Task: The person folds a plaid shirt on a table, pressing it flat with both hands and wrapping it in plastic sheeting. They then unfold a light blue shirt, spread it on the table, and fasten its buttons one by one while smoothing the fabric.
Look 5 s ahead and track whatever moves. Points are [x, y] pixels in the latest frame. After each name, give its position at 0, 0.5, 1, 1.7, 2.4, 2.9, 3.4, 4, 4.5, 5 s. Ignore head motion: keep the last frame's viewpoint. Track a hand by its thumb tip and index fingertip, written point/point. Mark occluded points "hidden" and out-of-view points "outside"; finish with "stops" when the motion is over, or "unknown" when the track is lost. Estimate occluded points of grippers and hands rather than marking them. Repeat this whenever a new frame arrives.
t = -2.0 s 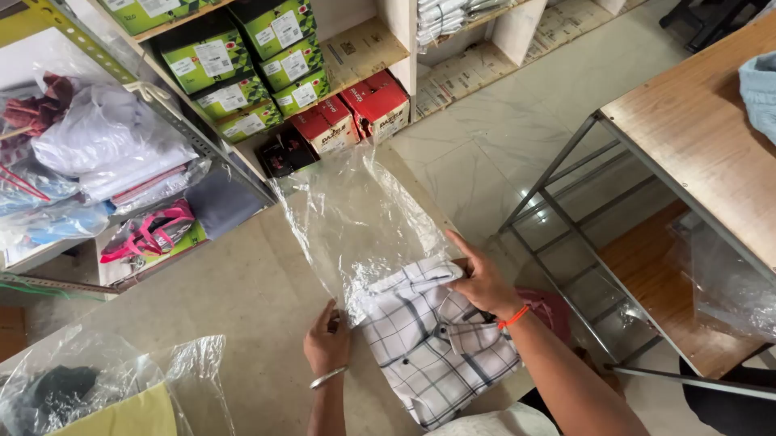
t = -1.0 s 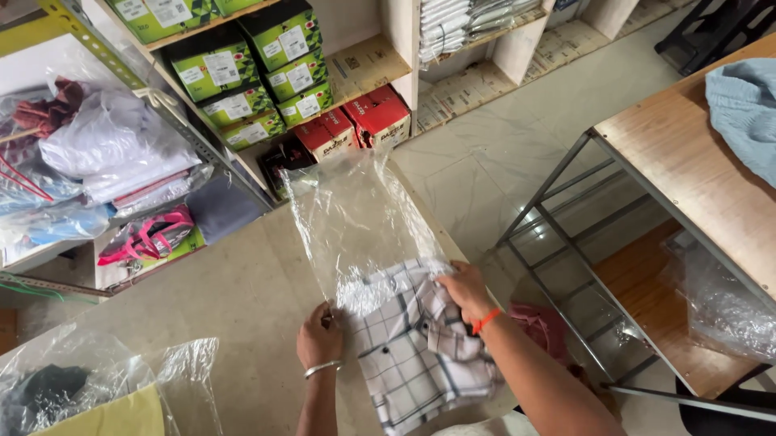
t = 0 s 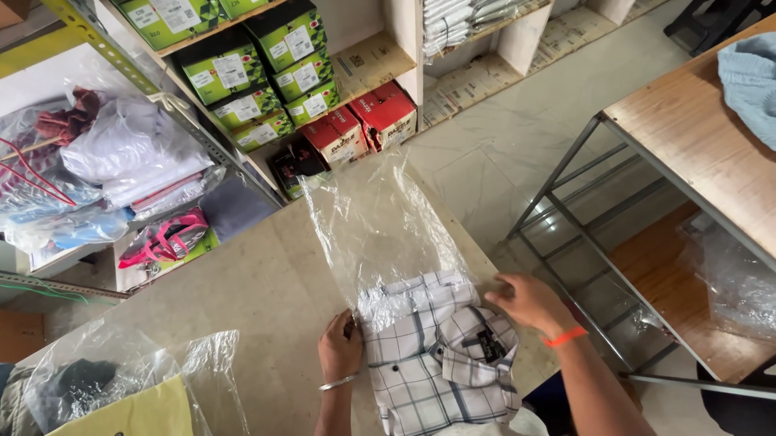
white plaid shirt: [436, 354] [436, 355] [437, 355] [438, 346] [444, 372] [438, 352] [456, 347] [464, 340] [456, 348] [455, 346]
clear plastic bag: [386, 236] [382, 238] [381, 241] [356, 242] [393, 254] [353, 296] [334, 343] [334, 339] [326, 343] [328, 330]
left hand: [355, 327]/[350, 311] [354, 326]/[351, 310] [358, 331]/[355, 315] [359, 336]/[361, 320] [370, 360]/[369, 345] unknown
right hand: [487, 297]/[497, 281] [469, 326]/[483, 312] [462, 323]/[471, 307] [446, 292]/[451, 263] [482, 337]/[487, 330] [473, 318]/[471, 303] [463, 295]/[468, 256] [484, 279]/[499, 244] [470, 288]/[476, 270] [459, 290]/[456, 272]

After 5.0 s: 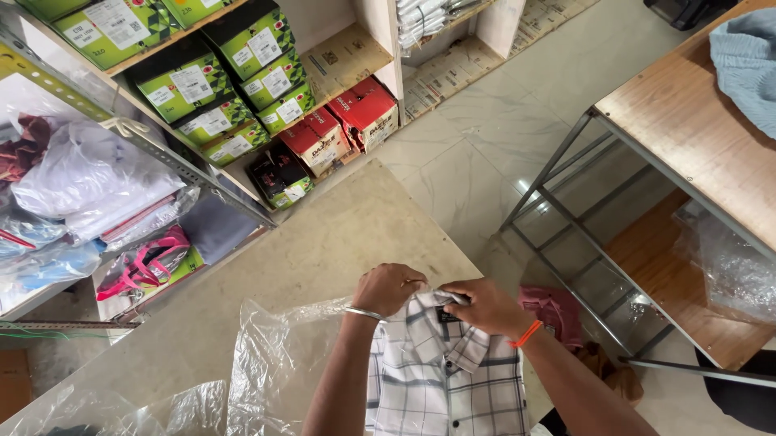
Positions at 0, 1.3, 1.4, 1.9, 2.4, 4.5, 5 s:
white plaid shirt: [446, 371] [403, 352] [402, 354] [399, 356] [400, 363] [400, 356] [402, 357]
clear plastic bag: [309, 369] [321, 300] [319, 302] [324, 297] [327, 301] [328, 344] [323, 346]
left hand: [421, 285]/[425, 282] [377, 406]/[323, 380] [377, 406]/[323, 380] [349, 406]/[331, 383] [348, 406]/[337, 389] unknown
right hand: [446, 309]/[442, 288] [465, 384]/[491, 329] [465, 385]/[486, 332] [456, 305]/[439, 275] [460, 320]/[437, 283] [446, 299]/[436, 281] [362, 383]/[352, 338]

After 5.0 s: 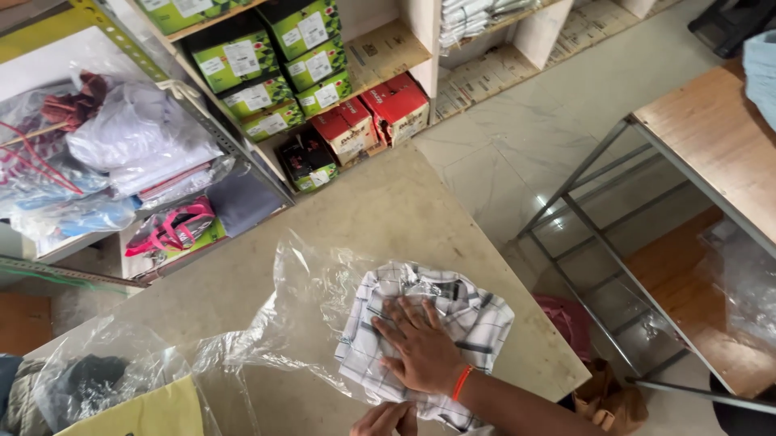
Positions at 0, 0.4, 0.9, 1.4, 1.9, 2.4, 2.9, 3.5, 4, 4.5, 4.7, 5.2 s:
white plaid shirt: [422, 339] [426, 333] [428, 349] [429, 373] [427, 377] [424, 382] [412, 387] [401, 328] [401, 280] [369, 337] [357, 359] [405, 324]
clear plastic bag: [346, 321] [348, 319] [335, 354] [323, 362] [317, 361] [301, 367] [296, 374] [280, 348] [354, 335] [355, 354] [338, 356] [414, 305]
left hand: [408, 406]/[407, 402] [426, 388]/[394, 345] [432, 393]/[402, 350] [409, 288]/[410, 286] [403, 286]/[405, 285] [404, 291]/[405, 291] [400, 296]/[402, 294] [364, 294]/[363, 293] [262, 323]/[265, 310] [178, 361]/[174, 350] [194, 376]/[186, 360] [368, 343]/[349, 312]
right hand: [382, 358]/[376, 315] [435, 301]/[434, 291] [447, 282]/[449, 266] [443, 293]/[435, 293] [419, 296]/[421, 297] [435, 310]/[437, 290] [421, 316]/[425, 296] [487, 384]/[502, 330] [402, 344]/[407, 278] [417, 360]/[437, 271] [449, 319]/[465, 264] [478, 316]/[507, 290]

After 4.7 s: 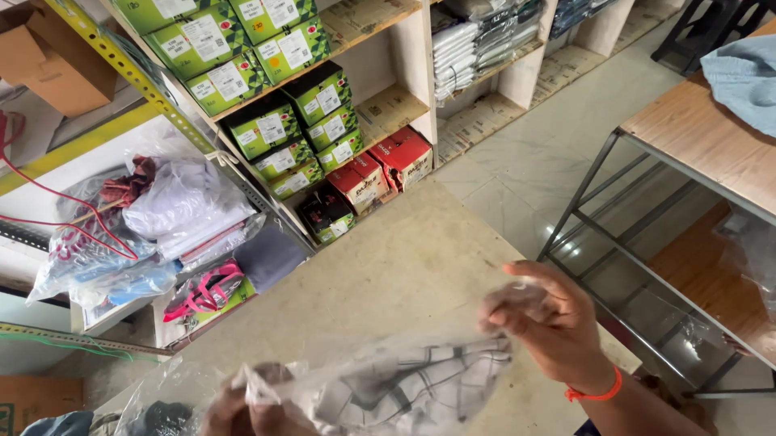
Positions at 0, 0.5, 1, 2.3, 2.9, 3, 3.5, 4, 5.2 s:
white plaid shirt: [406, 390] [443, 355] [440, 368] [442, 385] stops
clear plastic bag: [394, 381] [452, 332] [451, 349] [458, 365] stops
left hand: [255, 423]/[245, 408] [418, 368]/[395, 340] [431, 407]/[407, 364] [424, 375]/[383, 357] [429, 380]/[387, 362] [430, 377]/[388, 358] [436, 381]/[395, 359] [406, 330]/[377, 312] [455, 403]/[418, 374]
right hand: [502, 318]/[507, 266] [518, 329]/[540, 299] [448, 399]/[441, 354] [450, 364]/[440, 322] [464, 370]/[456, 328] [460, 365]/[454, 323] [459, 370]/[448, 332] [422, 318]/[416, 287] [462, 393]/[449, 354]

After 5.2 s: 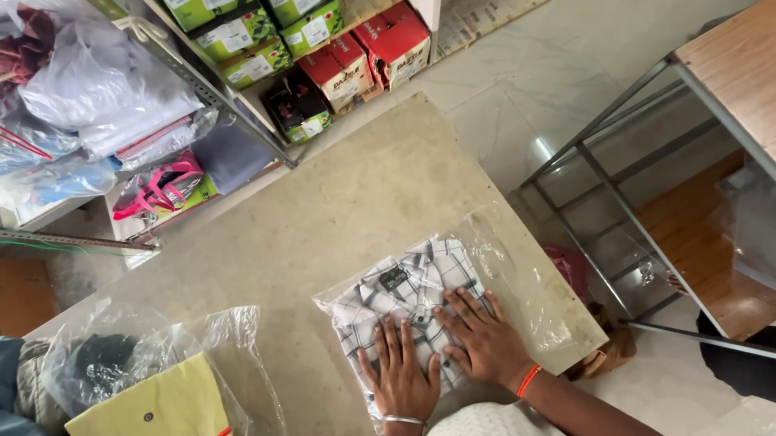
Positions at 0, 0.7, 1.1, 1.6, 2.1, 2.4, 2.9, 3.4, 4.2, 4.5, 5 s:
white plaid shirt: [418, 321] [418, 321] [424, 323] [431, 334] [421, 333] [434, 349] [415, 320] [415, 320] [415, 320] [415, 320] [427, 338]
clear plastic bag: [443, 309] [443, 309] [435, 321] [435, 336] [465, 317] [470, 327] [433, 308] [433, 308] [433, 308] [435, 314] [443, 328]
left hand: [434, 355]/[399, 322] [381, 347]/[334, 330] [372, 345]/[323, 331] [346, 359]/[339, 342] [262, 404]/[228, 352] [267, 386]/[201, 343] [400, 347]/[356, 317] [436, 334]/[399, 298] [372, 342]/[325, 329] [364, 359]/[325, 341] [373, 371]/[368, 364]
right hand: [445, 349]/[436, 309] [505, 281]/[524, 255] [484, 282]/[527, 236] [502, 306]/[508, 264] [641, 329]/[685, 193] [634, 288]/[686, 162] [470, 319]/[487, 262] [427, 325]/[417, 285] [473, 298]/[480, 256] [500, 282]/[539, 237] [510, 298]/[515, 294]

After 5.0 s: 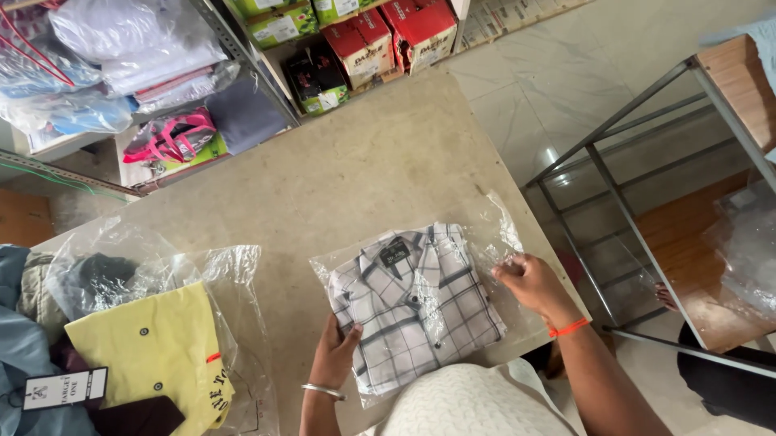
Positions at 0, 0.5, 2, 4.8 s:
white plaid shirt: [415, 305] [437, 296] [469, 289] hidden
clear plastic bag: [430, 297] [457, 291] [485, 280] hidden
left hand: [359, 325]/[355, 320] [389, 313]/[369, 290] [436, 331]/[439, 309] [389, 372]/[391, 362]
right hand: [497, 272]/[504, 272] [516, 372]/[527, 385] [488, 332]/[475, 332] unknown

